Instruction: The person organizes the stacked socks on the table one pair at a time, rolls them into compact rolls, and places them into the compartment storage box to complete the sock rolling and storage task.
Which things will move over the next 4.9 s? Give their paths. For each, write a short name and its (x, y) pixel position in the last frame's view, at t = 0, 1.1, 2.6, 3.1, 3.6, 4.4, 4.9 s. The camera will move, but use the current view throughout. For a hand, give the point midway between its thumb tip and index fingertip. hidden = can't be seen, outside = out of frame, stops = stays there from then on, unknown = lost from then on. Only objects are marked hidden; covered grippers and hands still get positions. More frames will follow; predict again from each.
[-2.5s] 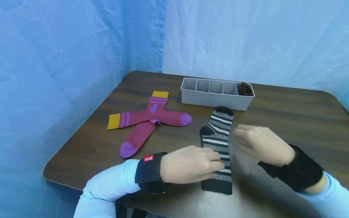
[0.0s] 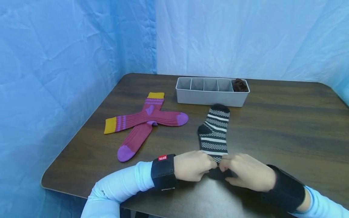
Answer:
left hand: (208, 171) (208, 170) (208, 161) (207, 158) (208, 157) (203, 149) (208, 155)
right hand: (223, 176) (221, 175) (219, 164) (220, 163) (220, 160) (213, 163) (215, 156)

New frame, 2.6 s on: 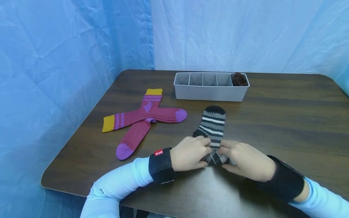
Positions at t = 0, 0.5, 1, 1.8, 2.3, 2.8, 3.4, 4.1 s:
black and white patterned sock pair: (212, 134) (211, 134) (211, 137) (209, 138) (211, 135) (210, 136) (211, 151) (213, 147)
left hand: (207, 158) (206, 155) (207, 154) (203, 146) (207, 152) (208, 150) (209, 154) (210, 153)
right hand: (218, 161) (219, 159) (219, 157) (212, 160) (214, 153) (213, 151) (215, 161) (215, 151)

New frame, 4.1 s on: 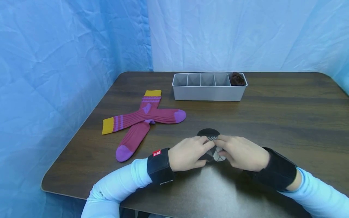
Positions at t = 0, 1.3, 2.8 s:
black and white patterned sock pair: (212, 147) (209, 139) (201, 132)
left hand: (209, 153) (204, 145) (198, 131)
right hand: (214, 151) (210, 140) (203, 133)

